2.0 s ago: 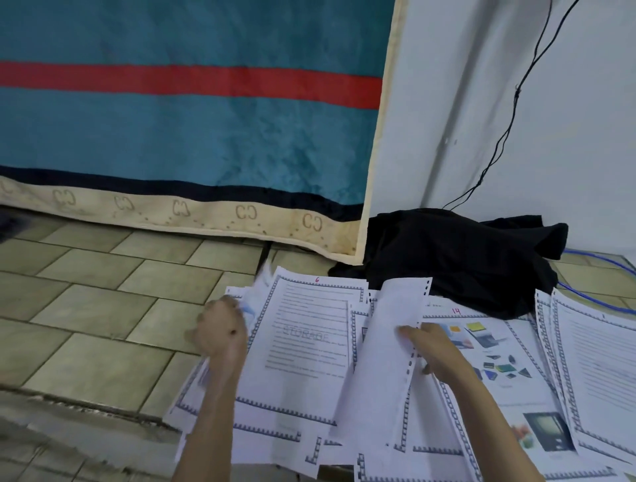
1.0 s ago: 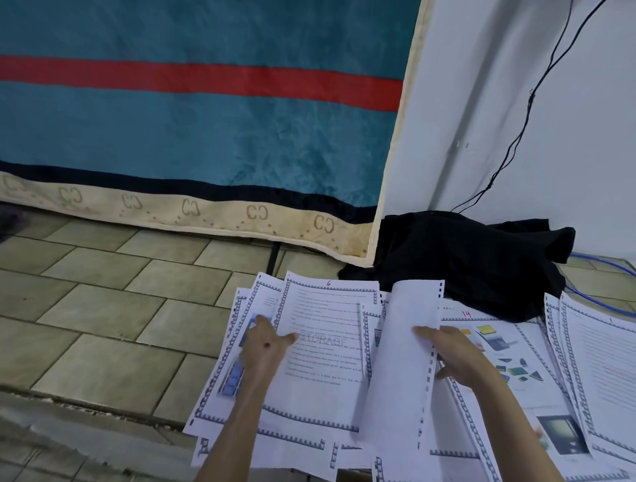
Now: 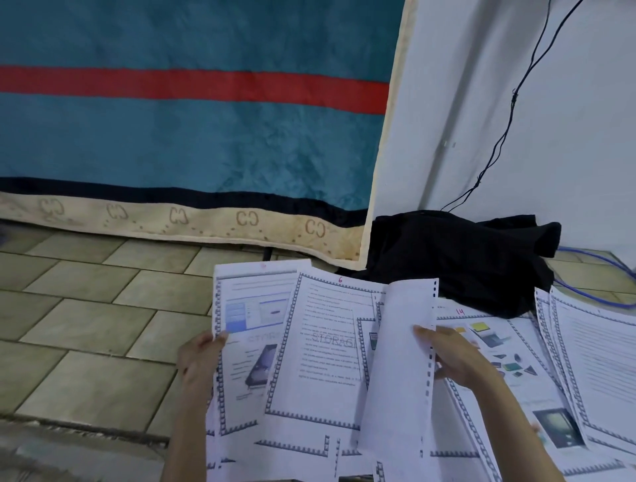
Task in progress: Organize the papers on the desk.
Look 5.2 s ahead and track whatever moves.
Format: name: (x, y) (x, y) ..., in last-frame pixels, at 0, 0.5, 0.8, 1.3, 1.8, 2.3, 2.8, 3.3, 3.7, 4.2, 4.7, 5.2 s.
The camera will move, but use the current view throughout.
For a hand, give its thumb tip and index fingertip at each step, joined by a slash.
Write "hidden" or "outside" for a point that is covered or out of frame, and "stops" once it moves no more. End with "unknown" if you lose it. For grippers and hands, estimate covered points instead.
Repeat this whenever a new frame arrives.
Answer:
sheet 4 with hard drive picture: (253, 350) (249, 320) (332, 338) (458, 366) (476, 390) (470, 391) hidden hidden hidden hidden hidden hidden
stack of text sheets topped by page 1: (604, 368) (604, 368) (604, 368) outside outside outside (498, 375) (565, 353) (592, 390) (603, 386) stops
sheet 9 with monitor picture: (399, 366) (386, 361) (373, 364) (380, 355) (380, 355) (380, 355) (380, 355) (380, 355) (374, 364) (441, 368) (473, 365) (428, 360)
text sheet 6: (323, 350) (323, 350) (323, 350) (323, 350) (323, 350) (323, 350) (323, 350) (323, 350) (323, 350) (323, 350) (338, 353) (369, 364)
sheet 15 with two blue pictures: hidden hidden (374, 337) (374, 337) (374, 337) (374, 337) (374, 337) (374, 337) (374, 337) (374, 337) (374, 337) (297, 374)
left hand: (229, 335)/(226, 341) (213, 286)/(216, 287) unknown
right hand: (413, 327)/(407, 342) (387, 324)/(373, 337) (383, 360)/(376, 346) outside outside outside (528, 410)/(525, 404) (593, 372)/(582, 362) (620, 410)/outside (428, 337)/(422, 326) (473, 347)/(443, 320) (417, 337)/(420, 346)

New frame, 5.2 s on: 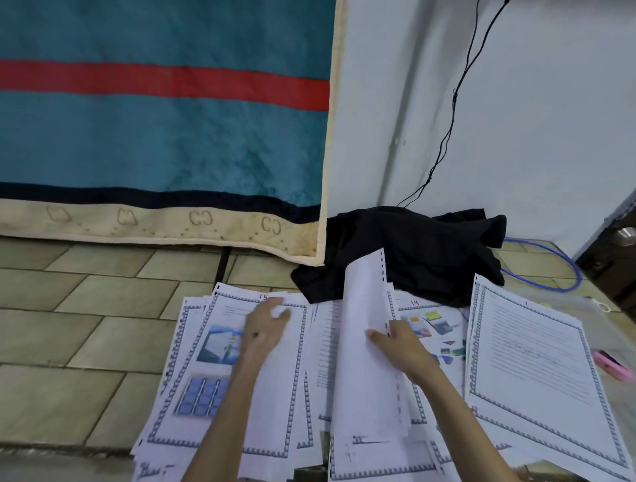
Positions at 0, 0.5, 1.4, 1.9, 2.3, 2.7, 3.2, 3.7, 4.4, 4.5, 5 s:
sheet 9 with monitor picture: (368, 348) (366, 349) (350, 347) (364, 391) (341, 296) (345, 304) (341, 348) (319, 350) (277, 348) (274, 347) (256, 341)
sheet 15 with two blue pictures: (237, 370) (244, 372) (258, 359) (326, 353) (341, 358) (357, 356) (268, 375) (236, 367) (236, 367) (236, 367) hidden
text sheet 7: hidden hidden hidden hidden (256, 353) (240, 363) (240, 363) hidden hidden hidden hidden
sheet 13 with colorful cartridge pictures: hidden hidden hidden (313, 291) (250, 314) (200, 365) (206, 362) (209, 338) stops
sheet 14 with flash drive pictures: (442, 348) (442, 348) (442, 348) (442, 348) (442, 348) (442, 348) (442, 348) (452, 374) (460, 367) (465, 366) (499, 355)
sheet 12 with blue table: (389, 371) (389, 371) (389, 371) (389, 371) (389, 371) (389, 371) (389, 371) (389, 371) (389, 371) (389, 371) (376, 370)
left hand: (290, 309)/(284, 302) (219, 332)/(206, 333) (250, 309)/(261, 309) (324, 299)/(331, 308) (277, 301)/(270, 294) (203, 308)/(188, 302) (231, 277)/(230, 277) (322, 364)/(306, 322) (328, 360)/(305, 320) (319, 359)/(300, 319) (411, 354)/(393, 349)
right hand: (367, 328)/(370, 337) (376, 332)/(358, 322) (355, 334)/(341, 320) (339, 320)/(347, 343) (353, 329)/(366, 352) (361, 329)/(358, 343) (332, 318)/(307, 344) (425, 349)/(435, 329) (444, 338)/(459, 352) (441, 334)/(451, 344) (512, 318)/(513, 317)

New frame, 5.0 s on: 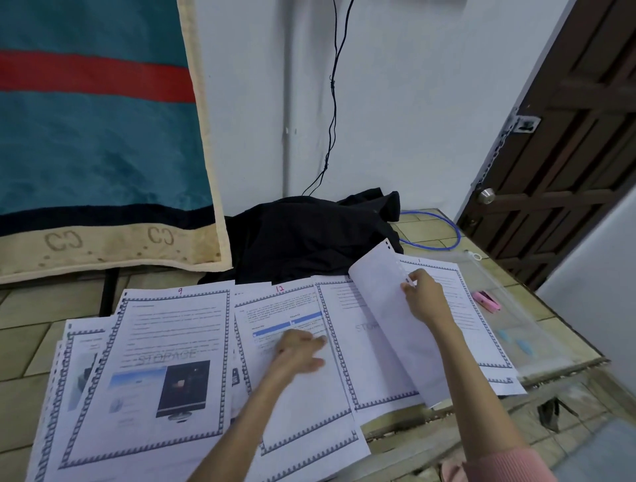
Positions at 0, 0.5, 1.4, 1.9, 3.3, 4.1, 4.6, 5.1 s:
sheet 9 with monitor picture: (159, 370) (159, 370) (61, 397) outside stops
text sheet 6: hidden hidden (139, 373) (139, 373) (231, 351) hidden hidden (249, 365)
sheet 8 with memory card pictures: (236, 461) (236, 461) (236, 461) (244, 390) (163, 392) hidden hidden (143, 397)
sheet 14 with flash drive pictures: (399, 318) (395, 332) (362, 346) (362, 346) (360, 301) (358, 305) (345, 350) (345, 350)
sheet 12 with blue table: (293, 363) (271, 381) (286, 355) (282, 360) (345, 329) (342, 332) (263, 390) (263, 390)
mostly blank sheet 10: (366, 343) (338, 348) hidden hidden hidden hidden hidden hidden
text sheet 11: hidden hidden hidden hidden (283, 363) (283, 363) (315, 312) (345, 266)
left hand: (327, 338)/(313, 337) (302, 342)/(301, 341) (155, 380)/(124, 357) (228, 346)/(220, 353) (279, 452)/(280, 413) unknown
right hand: (406, 283)/(408, 282) (401, 288)/(395, 270) (254, 372)/(278, 330) (273, 362)/(279, 331) (375, 305)/(370, 305) (382, 317)/(365, 308) unknown

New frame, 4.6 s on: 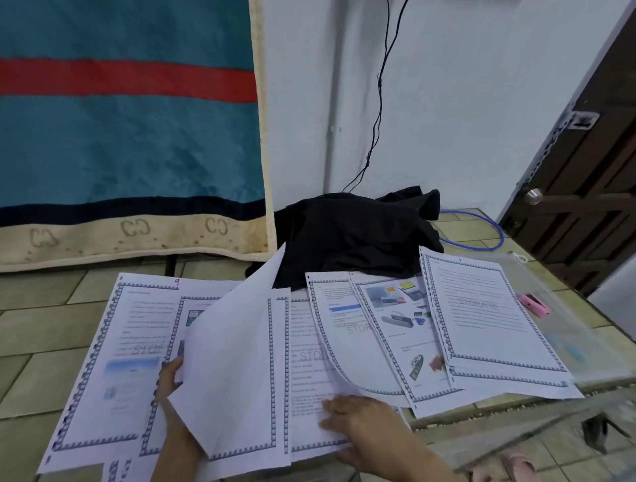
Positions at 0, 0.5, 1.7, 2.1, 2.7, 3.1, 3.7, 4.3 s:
sheet 9 with monitor picture: (124, 358) (124, 358) (204, 356) (184, 356) (158, 356) (163, 360) (83, 301) (83, 301)
text sheet 6: hidden (300, 347) (271, 351) (263, 353) (253, 347) (311, 306) (315, 301) (313, 297)
sheet 15 with two blue pictures: hidden hidden hidden hidden (71, 421) (71, 421) (172, 386) (116, 341)
sheet 8 with memory card pictures: hidden (215, 365) (136, 362) (102, 373) (52, 390) (63, 389) outside outside
text sheet 11: (369, 301) (399, 258) (350, 299) (378, 325) stops

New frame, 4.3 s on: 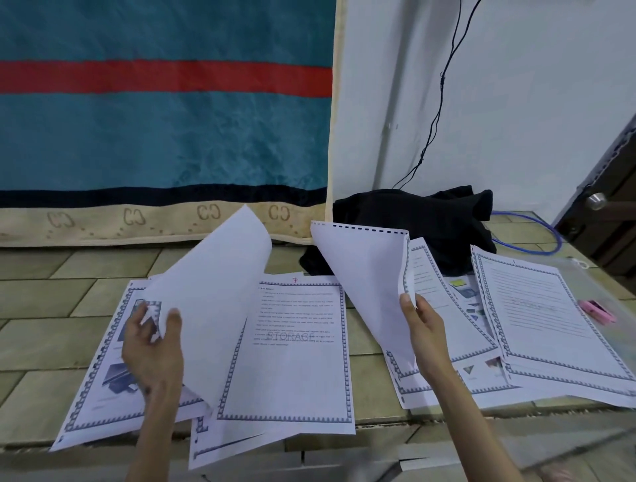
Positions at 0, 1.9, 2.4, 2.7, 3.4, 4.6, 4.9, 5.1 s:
text sheet 6: (373, 283) (370, 279) (369, 281) (367, 283) (364, 283) (406, 281) (387, 320) (387, 320)
sheet 15 with two blue pictures: (214, 303) (188, 248) (248, 307) (251, 307) (251, 307) (233, 274) (233, 271) (237, 278)
text sheet 7: (293, 348) (207, 269) (307, 303) (307, 303) (307, 303) (247, 314) (254, 321) (258, 317)
sheet 13 with colorful cartridge pictures: hidden (306, 395) (306, 395) (306, 395) (271, 383) (229, 355) (236, 369) (234, 367)
left hand: (175, 311)/(145, 300) (106, 221)/(99, 232) (315, 387)/(306, 360) (316, 422)/(312, 361) (329, 359)/(300, 325) (228, 291)/(219, 289) (245, 297)/(238, 294) (260, 301)/(249, 293)
right hand: (404, 289)/(393, 307) (399, 285)/(395, 305) (399, 289)/(404, 314) (397, 291)/(401, 314) (395, 294)/(397, 316) (394, 330)/(391, 306) (314, 394)/(314, 355) outside/(281, 453)

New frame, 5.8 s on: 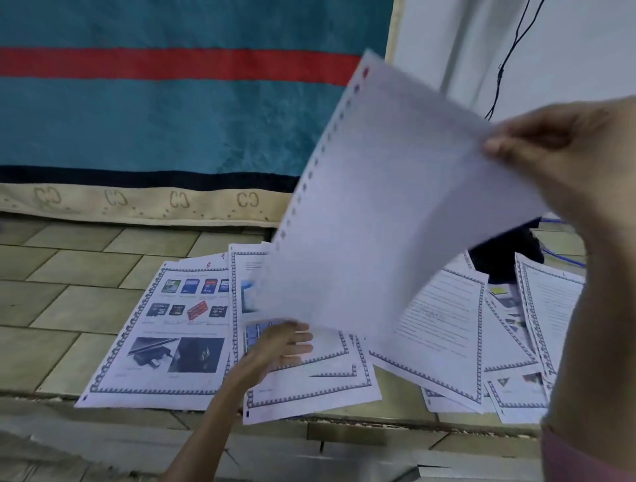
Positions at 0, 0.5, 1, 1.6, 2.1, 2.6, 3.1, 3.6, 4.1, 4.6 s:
sheet 9 with monitor picture: (214, 259) (214, 259) (214, 259) (214, 259) (214, 259) (214, 259) (214, 259) (214, 259) (195, 309) (225, 312)
text sheet 6: (442, 333) (442, 333) (442, 333) (437, 314) (445, 329) stops
sheet 15 with two blue pictures: (268, 323) (247, 302) (270, 310) (334, 324) (324, 310) (309, 309) (309, 309) (310, 305) (318, 305) (364, 292)
text sheet 7: hidden hidden hidden (277, 298) (293, 307) (207, 271) (189, 326) (184, 325) (159, 334) (189, 325)
text sheet 5: (388, 204) (310, 337) (335, 302) (417, 289) (375, 266) (391, 281) stops
sheet 8 with memory card pictures: (174, 330) (174, 330) (174, 330) (174, 330) (174, 330) (174, 330) (182, 346) (189, 361) (196, 376) (212, 384)
left hand: (302, 329)/(308, 330) (236, 291)/(249, 300) (237, 297)/(222, 293) (309, 313)/(313, 307) (286, 297)/(290, 290) (158, 262)/(152, 259) (278, 327)/(259, 305) (261, 330)/(258, 333) (191, 324)/(196, 317) (228, 318)/(239, 317)
right hand: (484, 136)/(483, 128) (345, 442)/(338, 429) (373, 357)/(359, 342) (455, 341)/(459, 312) (370, 341)/(370, 314) (331, 368)/(367, 325) (319, 338)/(339, 321) (311, 330)/(317, 342) (304, 355)/(316, 365) (386, 302)/(388, 315)

